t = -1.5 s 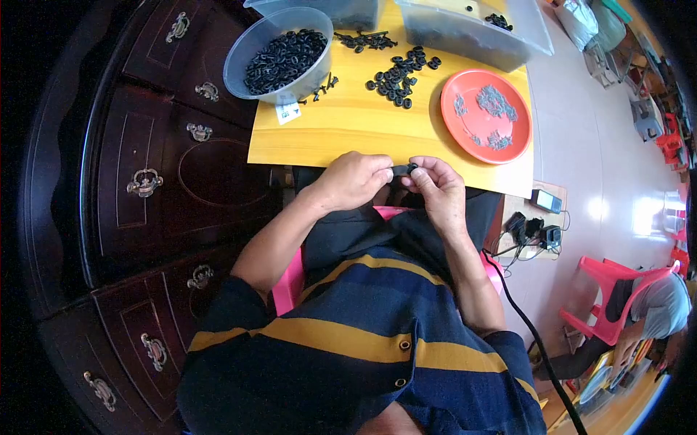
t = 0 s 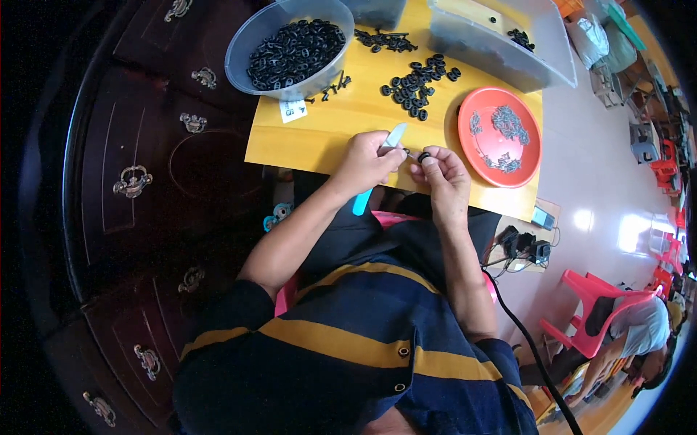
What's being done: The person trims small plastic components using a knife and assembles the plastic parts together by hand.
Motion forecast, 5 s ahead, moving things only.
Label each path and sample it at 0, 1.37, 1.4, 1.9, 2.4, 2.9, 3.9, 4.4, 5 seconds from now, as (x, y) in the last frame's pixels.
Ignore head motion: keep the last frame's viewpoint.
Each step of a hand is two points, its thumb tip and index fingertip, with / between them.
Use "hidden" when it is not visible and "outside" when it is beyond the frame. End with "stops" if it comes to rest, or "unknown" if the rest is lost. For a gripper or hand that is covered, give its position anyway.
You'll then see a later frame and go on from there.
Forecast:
knife with turquoise handle: (378, 165) (375, 169) (370, 166) (339, 123) (330, 131) stops
small black plastic wheel piece: (424, 158) (413, 156) (413, 155) (405, 164) (404, 165) (411, 164) (428, 172) (425, 171) (421, 173)
small black plastic wheel: hidden hidden hidden hidden hidden (401, 157) (415, 163) (416, 168) (413, 169)
left hand: (403, 153)/(401, 158) (399, 152)/(398, 154) (396, 150)/(395, 152) (357, 118)/(352, 95) (402, 173)/(403, 158) (399, 162)/(405, 153) (412, 167)/(415, 156) (413, 172)/(418, 162) (410, 176)/(415, 164)
right hand: (427, 157)/(424, 152) (417, 156)/(415, 160) (419, 156)/(417, 160) (413, 163)/(410, 167) (411, 164)/(407, 168) (417, 165)/(416, 161) (434, 176)/(430, 167) (430, 175)/(428, 164) (426, 178)/(424, 168)

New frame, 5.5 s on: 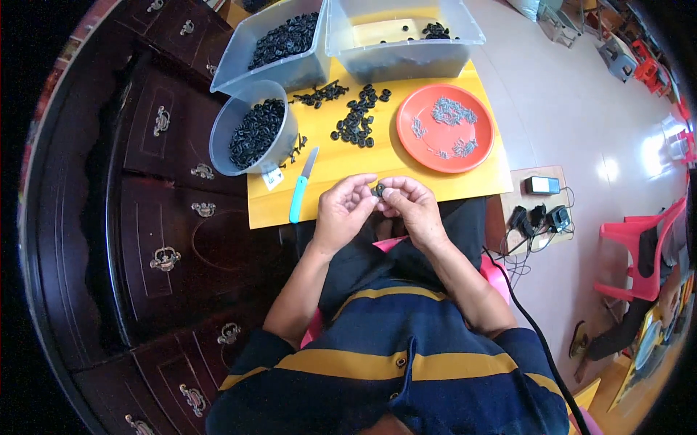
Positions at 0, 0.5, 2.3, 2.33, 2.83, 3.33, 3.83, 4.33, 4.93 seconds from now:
left hand: (373, 199)/(374, 179) (376, 202)/(379, 184) (385, 204)/(384, 192) (385, 204)/(385, 192) (387, 193)/(388, 182) (277, 61)/(275, 49) (359, 116)/(358, 111) (369, 120)/(363, 119) (396, 161)/(392, 158)
right hand: (387, 189)/(381, 184) (389, 192)/(383, 188) (389, 190)/(393, 190) (389, 190)/(393, 190) (395, 180)/(398, 179) (387, 197)/(387, 193) (383, 199)/(384, 196) (385, 198)/(386, 195) (417, 157)/(406, 161)

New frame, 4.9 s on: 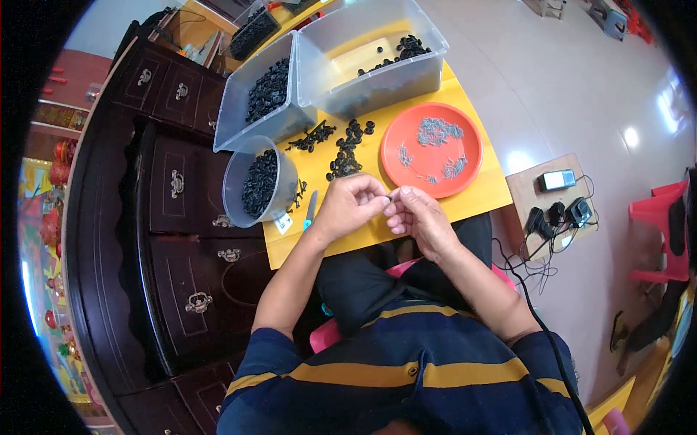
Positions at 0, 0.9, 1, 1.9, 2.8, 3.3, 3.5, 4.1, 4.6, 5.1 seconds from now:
small black plastic wheel: (390, 198) hidden hidden hidden hidden hidden hidden (390, 220) (388, 222) (385, 211)
left hand: (383, 199)/(380, 197) (405, 165)/(399, 163) (405, 164)/(398, 162) (408, 163)/(404, 158) (406, 160)/(405, 157) (384, 182)/(381, 176) (380, 215)/(375, 206) (382, 219)/(381, 212) (375, 221)/(374, 219) (373, 213)/(372, 211)
right hand: (402, 191)/(394, 197) (374, 237)/(374, 231) (374, 236)/(374, 230) (377, 234)/(378, 228) (379, 233)/(378, 228) (390, 204)/(392, 209) (391, 210)/(392, 215) (390, 207)/(387, 211) (388, 213)/(388, 215) (389, 210)/(388, 201)

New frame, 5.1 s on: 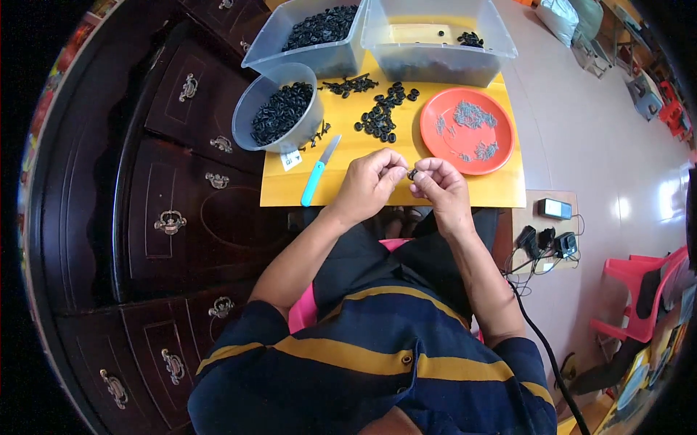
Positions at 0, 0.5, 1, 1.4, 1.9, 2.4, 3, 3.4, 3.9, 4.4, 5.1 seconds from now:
small black plastic wheel: (413, 174) (412, 175) (415, 177) (412, 178) (421, 170) (422, 170) (434, 164) (431, 165) (431, 166) (420, 174) (417, 173)
small black plastic wheel: hidden hidden hidden hidden (392, 138) (388, 152) (421, 176) (420, 178) (412, 172) (408, 167) (413, 172)
tiny metal pin: (407, 171) (407, 172) (412, 174) (408, 174) (418, 167) (419, 168) (432, 159) (431, 159) (429, 159) (416, 173) hidden
left hand: (402, 171)/(401, 169) (402, 172)/(400, 171) (406, 174)/(404, 174) (401, 170)/(401, 170) (398, 146)/(393, 134) (390, 153)/(387, 150) (424, 179)/(423, 171) (424, 185)/(426, 171) (416, 183)/(416, 166) (411, 181)/(411, 160) (415, 185)/(419, 167)
right hand: (418, 174)/(418, 165) (418, 174)/(421, 168) (419, 176)/(425, 171) (418, 177)/(425, 174) (425, 170)/(430, 165) (426, 168)/(432, 163) (441, 164)/(444, 160) (440, 162)/(442, 159) (440, 163)/(443, 157) (424, 173)/(429, 166) (424, 175)/(428, 168)

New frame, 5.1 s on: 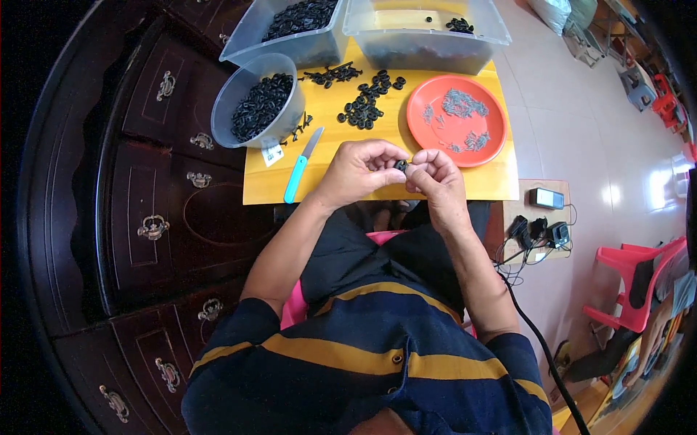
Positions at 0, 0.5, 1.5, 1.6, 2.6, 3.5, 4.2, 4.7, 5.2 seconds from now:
small black plastic wheel: (404, 166) (403, 165) (422, 158) (422, 159) (426, 157) (392, 153) hidden hidden hidden
small black plastic wheel: (400, 165) (400, 164) (418, 158) (418, 158) (423, 157) (389, 152) hidden hidden hidden
left hand: (403, 178)/(406, 160) (403, 178)/(409, 161) (420, 168)/(425, 148) (419, 167)/(426, 147) (428, 165)/(431, 150) (391, 159)/(394, 155) (371, 125)/(369, 117) (380, 117)/(379, 112) (375, 115)/(371, 110)
right hand: (412, 167)/(416, 160) (409, 168)/(414, 163) (432, 154)/(435, 152) (432, 153)/(435, 152) (439, 155)/(441, 153) (418, 166)/(418, 167) (398, 180)/(399, 178) stops

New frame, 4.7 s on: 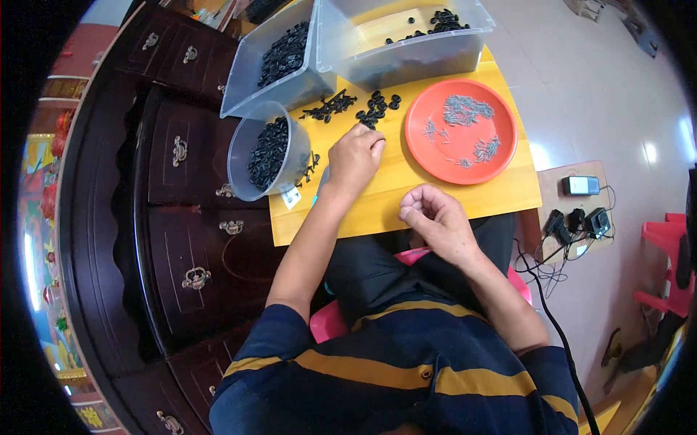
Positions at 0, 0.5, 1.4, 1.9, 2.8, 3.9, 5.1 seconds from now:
small black plastic wheel: hidden hidden (419, 181) (403, 198) (399, 201) (434, 176) (428, 177)
tiny metal pin: hidden hidden hidden hidden hidden (430, 137) (425, 175)
left hand: (382, 143)/(380, 137) (378, 141)/(373, 136) (416, 181)/(413, 182) (441, 128)/(441, 123) (439, 132)/(437, 124) (425, 143)/(424, 130) (422, 172)/(428, 153)
right hand: (403, 211)/(405, 210) (401, 210)/(404, 208) (426, 182)/(422, 178) (407, 196)/(402, 193) (404, 198)/(399, 195) (437, 175)/(431, 169) (432, 176)/(438, 168)

